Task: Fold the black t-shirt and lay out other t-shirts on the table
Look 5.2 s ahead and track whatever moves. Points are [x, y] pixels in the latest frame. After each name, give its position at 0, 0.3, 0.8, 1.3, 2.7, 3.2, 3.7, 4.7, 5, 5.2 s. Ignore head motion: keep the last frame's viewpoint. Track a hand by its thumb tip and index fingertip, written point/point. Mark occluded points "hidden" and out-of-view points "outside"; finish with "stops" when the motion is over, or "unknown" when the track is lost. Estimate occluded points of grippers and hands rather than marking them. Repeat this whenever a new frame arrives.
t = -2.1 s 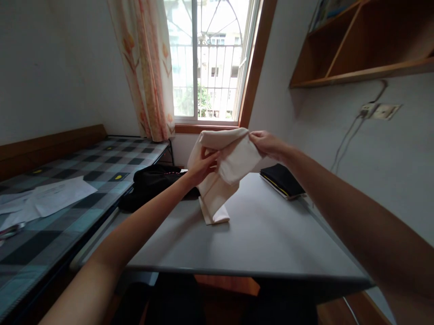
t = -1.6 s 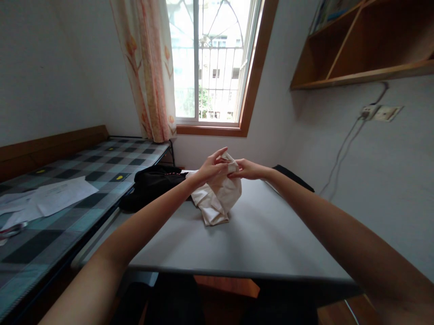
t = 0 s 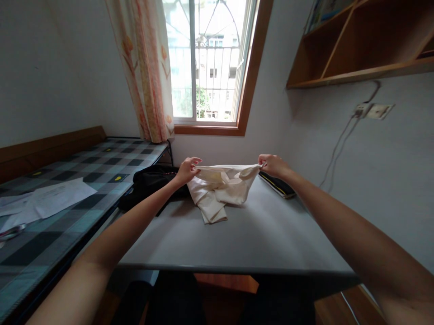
cream t-shirt: [220, 188] [220, 190] [221, 189] [220, 190] [226, 165] [234, 176] [222, 190] [218, 193] [217, 186] [223, 186]
left hand: [200, 170]/[201, 163] [198, 171]/[199, 171] [226, 176]/[225, 168] [215, 156]/[215, 163] [227, 165]/[222, 152] [233, 170]/[221, 152] [205, 147]/[206, 148] [204, 155]/[209, 158] [189, 172]/[184, 167] [196, 171]/[196, 166]
right hand: [261, 168]/[259, 167] [246, 171]/[252, 169] [242, 159]/[245, 159] [243, 159]/[243, 157] [236, 124]/[233, 131] [240, 130]/[238, 138] [242, 166]/[248, 172] [218, 187]/[221, 187] [239, 158]/[244, 161] [243, 151]/[246, 154]

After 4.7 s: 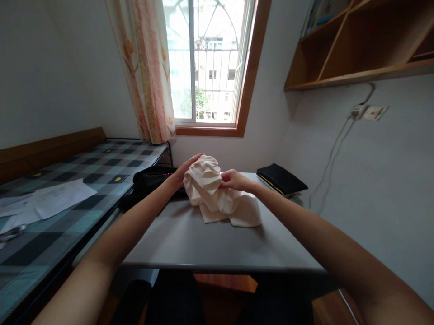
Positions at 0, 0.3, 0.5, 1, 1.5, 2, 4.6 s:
cream t-shirt: [216, 193] [215, 186] [220, 186] [233, 187] [242, 194] [237, 196] [166, 187]
plain black t-shirt: [281, 178] [281, 178] [281, 178] [281, 178] [281, 178] [281, 178] [272, 169]
left hand: [202, 156]/[207, 159] [188, 172]/[183, 168] [194, 172]/[194, 167] [223, 184]/[219, 190] [221, 182]/[218, 188] [229, 179]/[227, 185] [172, 184]/[166, 171]
right hand: [215, 187]/[219, 187] [236, 159]/[241, 162] [241, 152]/[243, 155] [261, 134]/[263, 140] [267, 146]/[270, 151] [241, 144]/[244, 149] [290, 159]/[284, 162]

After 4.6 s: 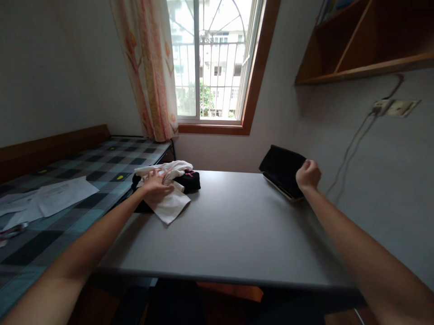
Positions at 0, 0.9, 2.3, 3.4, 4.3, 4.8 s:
cream t-shirt: [167, 188] [172, 219] stops
plain black t-shirt: [283, 170] [209, 195] [208, 201] [233, 157] [165, 181] [152, 178]
black t-shirt with yellow and white print: [285, 193] [285, 193] [285, 193] [285, 193] [285, 193] [299, 186]
right hand: [305, 159]/[297, 162] [216, 168]/[217, 156] [220, 167]/[226, 168] [238, 124]/[223, 129] [290, 193]/[295, 184] [292, 193]/[293, 191]

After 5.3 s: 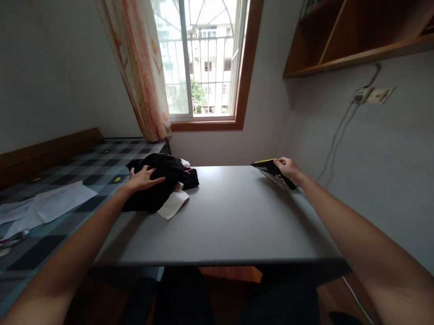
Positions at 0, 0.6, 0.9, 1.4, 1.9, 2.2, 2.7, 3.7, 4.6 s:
plain black t-shirt: [156, 181] [144, 178] stops
black t-shirt with yellow and white print: [275, 172] [227, 181] [221, 187] [214, 183] [220, 179] [222, 185] [225, 198] [214, 187] [234, 171]
left hand: [161, 175]/[157, 174] [211, 178]/[217, 173] [213, 172]/[213, 180] [190, 161]/[195, 164] [191, 149]/[201, 154] [172, 148]/[176, 157] [185, 166]/[184, 166] [202, 145]/[204, 144] [213, 171]/[203, 179]
right hand: [271, 160]/[274, 165] [219, 153]/[225, 162] [222, 159]/[232, 163] [243, 190]/[251, 186] [222, 175]/[221, 176] [234, 154]/[234, 156] [222, 152]/[225, 159] [214, 143]/[214, 148] [255, 116]/[248, 125]

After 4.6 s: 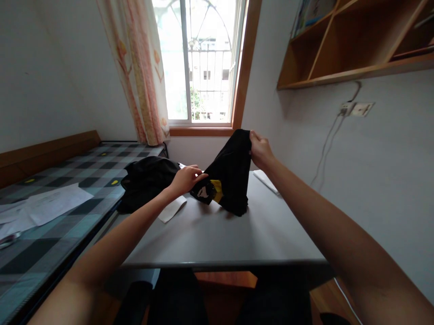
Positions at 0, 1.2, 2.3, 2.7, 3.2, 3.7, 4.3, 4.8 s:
black t-shirt with yellow and white print: [228, 175] [220, 188] [163, 178] stops
white t-shirt: [265, 181] [265, 181] [265, 181] [273, 180] [254, 199] [245, 183] [210, 171] [206, 179]
left hand: [209, 175]/[200, 183] [233, 177]/[231, 171] [167, 174]/[165, 165] [168, 174]/[164, 165] [168, 182]/[165, 169] [171, 175]/[170, 162] unknown
right hand: [248, 126]/[242, 134] [223, 134]/[217, 127] [276, 193]/[276, 189] [276, 190]/[274, 193] [248, 193]/[251, 193] [256, 162]/[255, 164] [224, 139]/[225, 143] [219, 143]/[222, 147]

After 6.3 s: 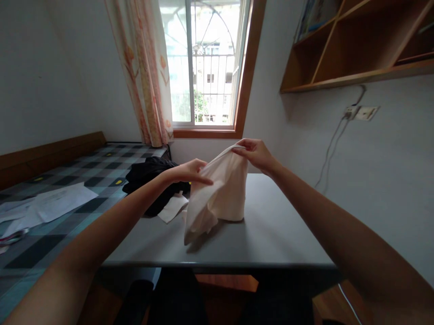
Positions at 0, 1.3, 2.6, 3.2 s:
white t-shirt: [218, 190] [238, 159] [167, 169] [164, 172]
left hand: [212, 185]/[209, 178] [215, 147]/[224, 159] [172, 161]/[164, 150] [170, 173]/[161, 163]

